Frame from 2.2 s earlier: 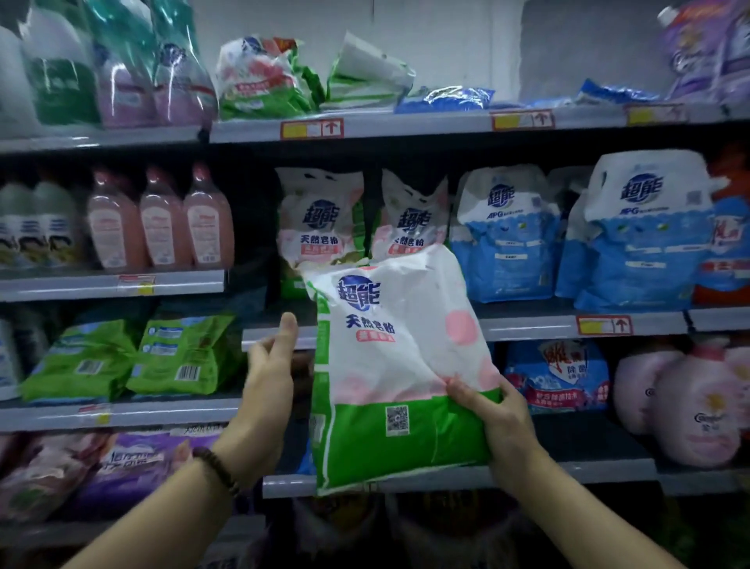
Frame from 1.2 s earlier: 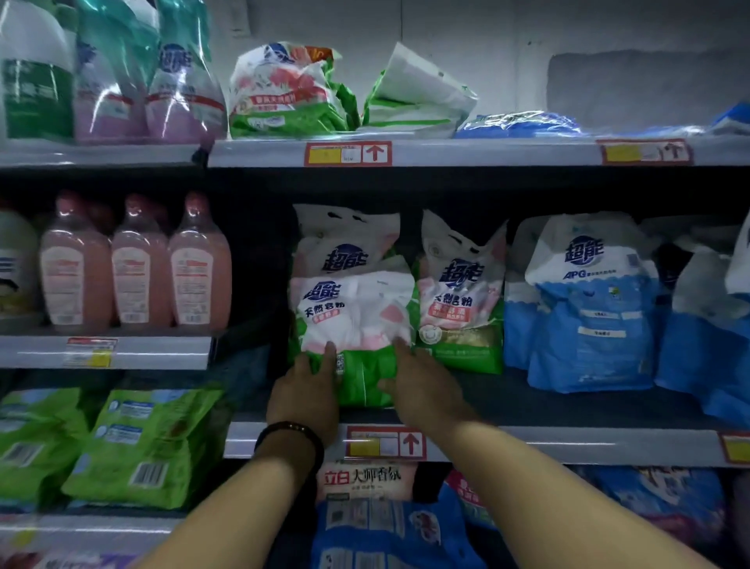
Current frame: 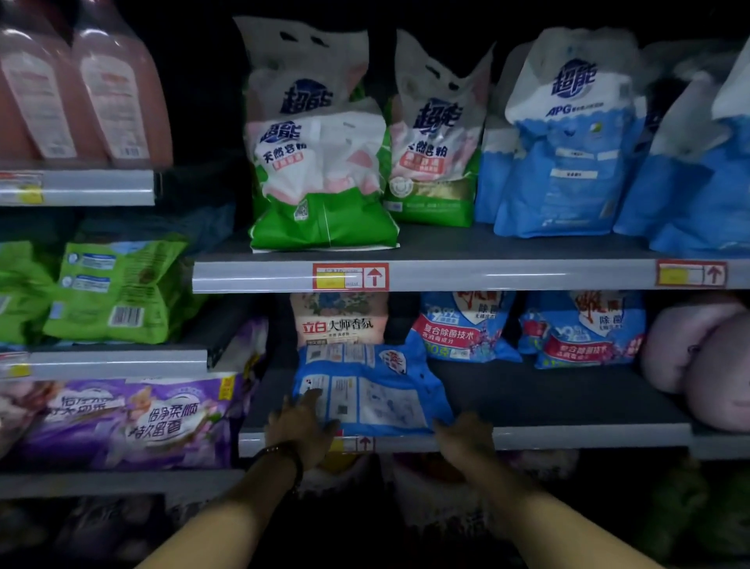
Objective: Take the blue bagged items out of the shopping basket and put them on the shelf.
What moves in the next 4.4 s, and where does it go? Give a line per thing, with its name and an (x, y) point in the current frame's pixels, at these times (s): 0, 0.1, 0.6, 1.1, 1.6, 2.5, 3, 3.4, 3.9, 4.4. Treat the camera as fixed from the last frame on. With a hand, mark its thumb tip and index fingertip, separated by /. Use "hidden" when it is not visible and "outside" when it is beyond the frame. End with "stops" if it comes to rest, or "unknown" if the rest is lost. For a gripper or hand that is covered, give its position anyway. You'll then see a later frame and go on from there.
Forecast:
blue detergent powder bag: (369, 387) (369, 387) (361, 385) (422, 382) (499, 375) stops
left hand: (339, 420)/(318, 390) (344, 422)/(319, 395) (335, 408)/(315, 405) (392, 398)/(385, 374) (472, 404)/(446, 382) outside outside outside outside outside
right hand: (434, 416)/(460, 420) (432, 415)/(456, 426) (406, 398)/(405, 406) (475, 374)/(467, 373) (536, 396)/(545, 406) outside outside outside outside (559, 514)/(579, 566)

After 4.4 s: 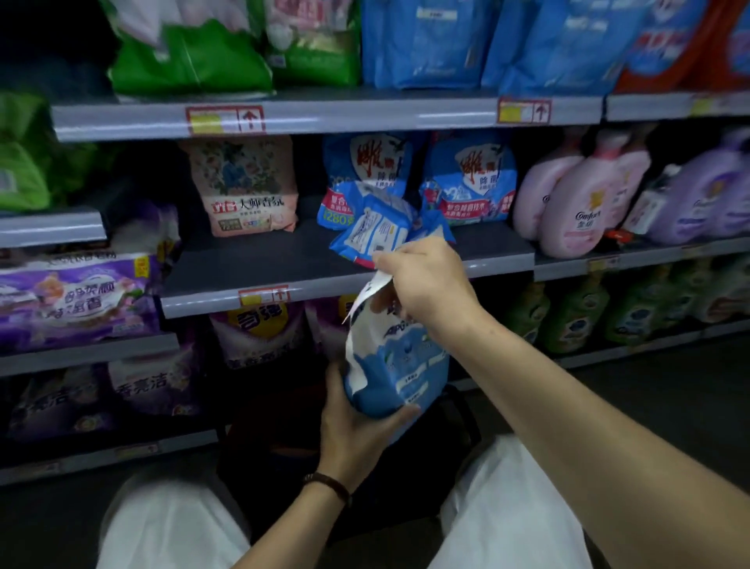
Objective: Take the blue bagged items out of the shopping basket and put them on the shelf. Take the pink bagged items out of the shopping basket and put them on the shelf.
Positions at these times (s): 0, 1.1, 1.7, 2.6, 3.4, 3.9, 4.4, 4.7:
blue and white detergent refill pouch: (396, 352) (409, 34) outside outside outside stops
pink detergent bag: (337, 428) (337, 428) (337, 428) (337, 428) (337, 428) (337, 428) (315, 439) (302, 422)
left hand: (418, 411)/(367, 355) outside/(356, 44) (399, 38)/outside (424, 64)/outside (330, 322)/(326, 334) (307, 432)/(312, 434) (307, 449)/(310, 457) (310, 452)/(316, 443)
right hand: (375, 256)/(392, 291) (449, 90)/(462, 59) (399, 33)/(424, 6) (456, 79)/(463, 24) (363, 304)/(360, 312) (354, 442)/(353, 425) (347, 439)/(345, 437) (331, 421)/(336, 428)

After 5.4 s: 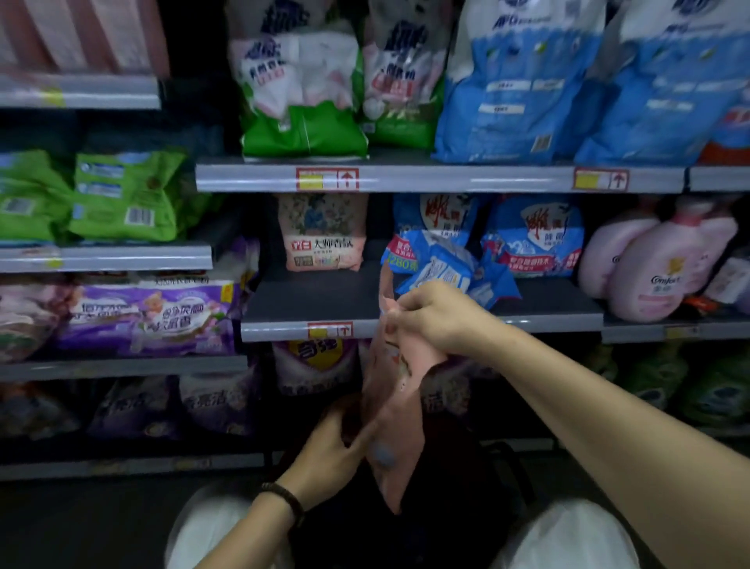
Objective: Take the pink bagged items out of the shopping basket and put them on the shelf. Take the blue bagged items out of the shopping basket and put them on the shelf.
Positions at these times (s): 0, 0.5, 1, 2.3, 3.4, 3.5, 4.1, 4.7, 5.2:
pink detergent bag: (396, 393) (394, 340) (346, 303) (322, 267) (326, 272) stops
blue detergent powder bag: (372, 512) (372, 512) (372, 512) (372, 512) (372, 512) (372, 512) (352, 498) (432, 431) (466, 408)
left hand: (384, 424)/(370, 403) (346, 362)/(345, 347) (297, 319)/(305, 322) (340, 307)/(320, 281) unknown
right hand: (387, 313)/(401, 336) (385, 213)/(388, 240) (399, 292)/(393, 322) (335, 323)/(343, 287) unknown

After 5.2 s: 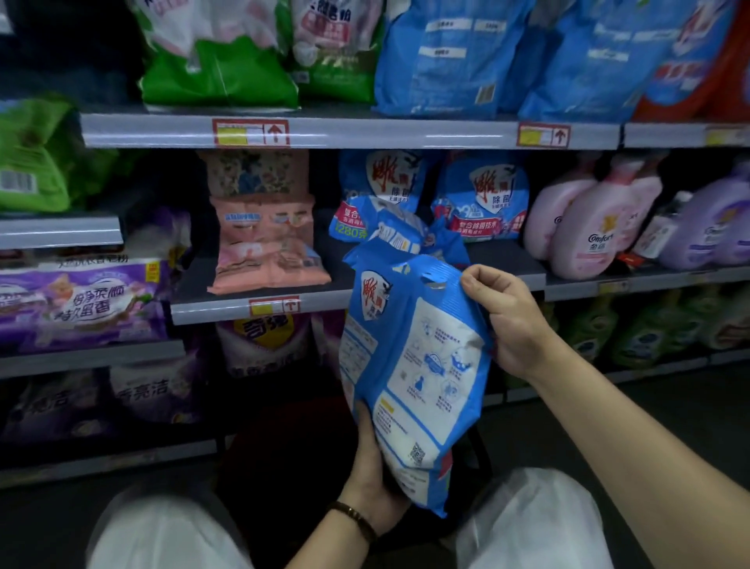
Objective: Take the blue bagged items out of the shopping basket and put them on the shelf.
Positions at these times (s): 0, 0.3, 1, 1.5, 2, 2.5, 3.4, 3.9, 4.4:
blue detergent powder bag: (412, 375) (401, 329) (383, 214) (344, 214) (345, 225) stops
blue detergent powder bag: hidden hidden hidden hidden (361, 482) (361, 482) (333, 456) (367, 359) (415, 283)
left hand: (365, 398)/(417, 407) (351, 356)/(392, 362) (356, 202)/(347, 209) (359, 229)/(358, 236) (335, 358)/(340, 363) (301, 472)/(306, 473) (292, 449)/(290, 430) (403, 446)/(350, 389) (448, 375)/(393, 346)
right hand: (456, 280)/(462, 294) (487, 300)/(476, 302) (393, 236)/(395, 246) (386, 271)/(396, 263) (352, 365)/(354, 365) (347, 506)/(346, 506) (357, 434)/(359, 450) (396, 288)/(390, 297) (436, 206)/(438, 241)

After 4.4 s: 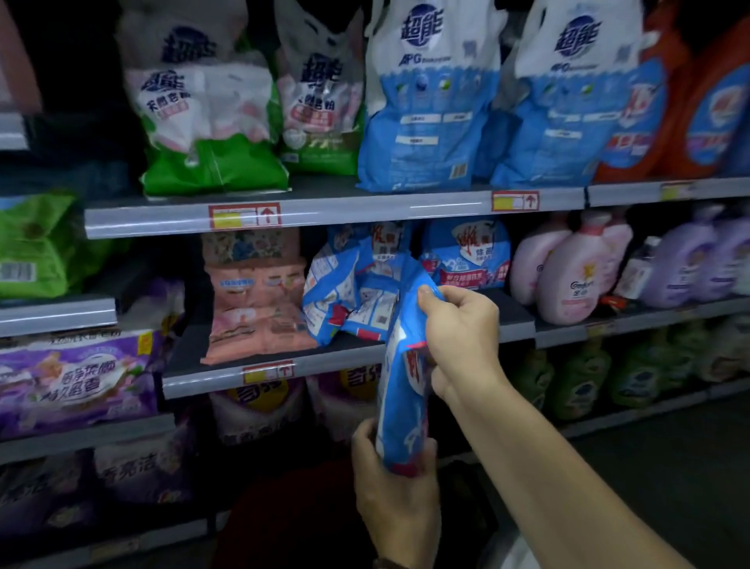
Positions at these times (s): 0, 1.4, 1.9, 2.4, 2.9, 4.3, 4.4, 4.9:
blue detergent powder bag: (375, 305) (375, 305) (375, 305) (375, 305) (375, 305) (379, 267) (372, 266) (352, 288)
blue detergent powder bag: (404, 366) (497, 277) (487, 256) (486, 254) (488, 261) stops
left hand: (446, 447)/(388, 419) (461, 274)/(457, 282) (457, 269)/(447, 280) (465, 292)/(455, 282) (435, 316)/(432, 300) (352, 298)/(356, 279) (357, 299)/(352, 274) (343, 296)/(338, 282)
right hand: (420, 283)/(425, 314) (524, 278)/(531, 277) (504, 275)/(520, 279) (473, 284)/(505, 265) (457, 323)/(463, 320) (403, 225)/(410, 207) (378, 224)/(380, 217) (372, 294)/(380, 291)

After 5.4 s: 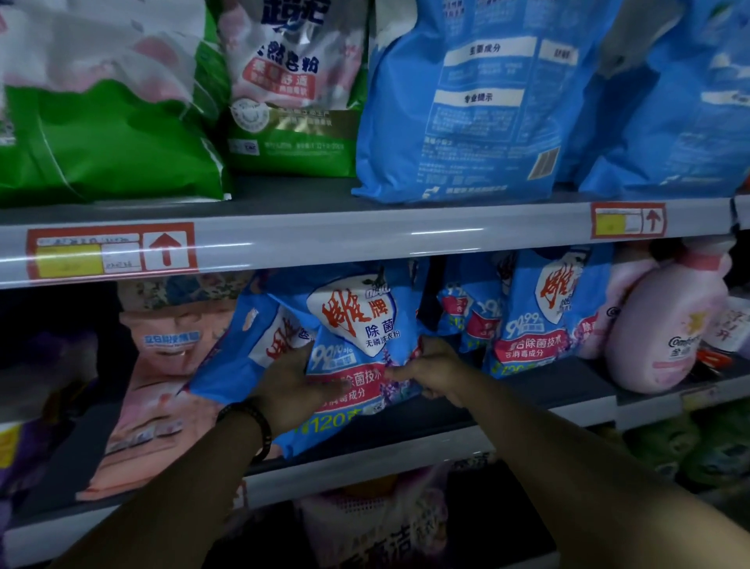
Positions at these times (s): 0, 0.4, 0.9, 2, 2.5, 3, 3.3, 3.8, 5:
blue detergent powder bag: (346, 350) (398, 319) (394, 313) (394, 313) (394, 313) (394, 313) (394, 313) (394, 313) hidden
blue detergent powder bag: (252, 346) (252, 346) (252, 346) (290, 342) (267, 363) (228, 436) (264, 473) (374, 429) (391, 336)
left hand: (354, 388)/(348, 356) (348, 337)/(344, 330) (384, 382)/(401, 341) (313, 389)/(266, 386) (232, 354)/(248, 375) (135, 493)/(175, 470) (170, 526)/(222, 492) (316, 444)/(336, 429) (388, 416)/(366, 382)
right hand: (381, 373)/(392, 357) (434, 346)/(441, 336) (417, 380)/(429, 328) (349, 441)/(357, 385) (349, 436)/(370, 380) (333, 484)/(326, 484) (400, 555)/(373, 524) (489, 493)/(466, 456) (464, 340)/(474, 354)

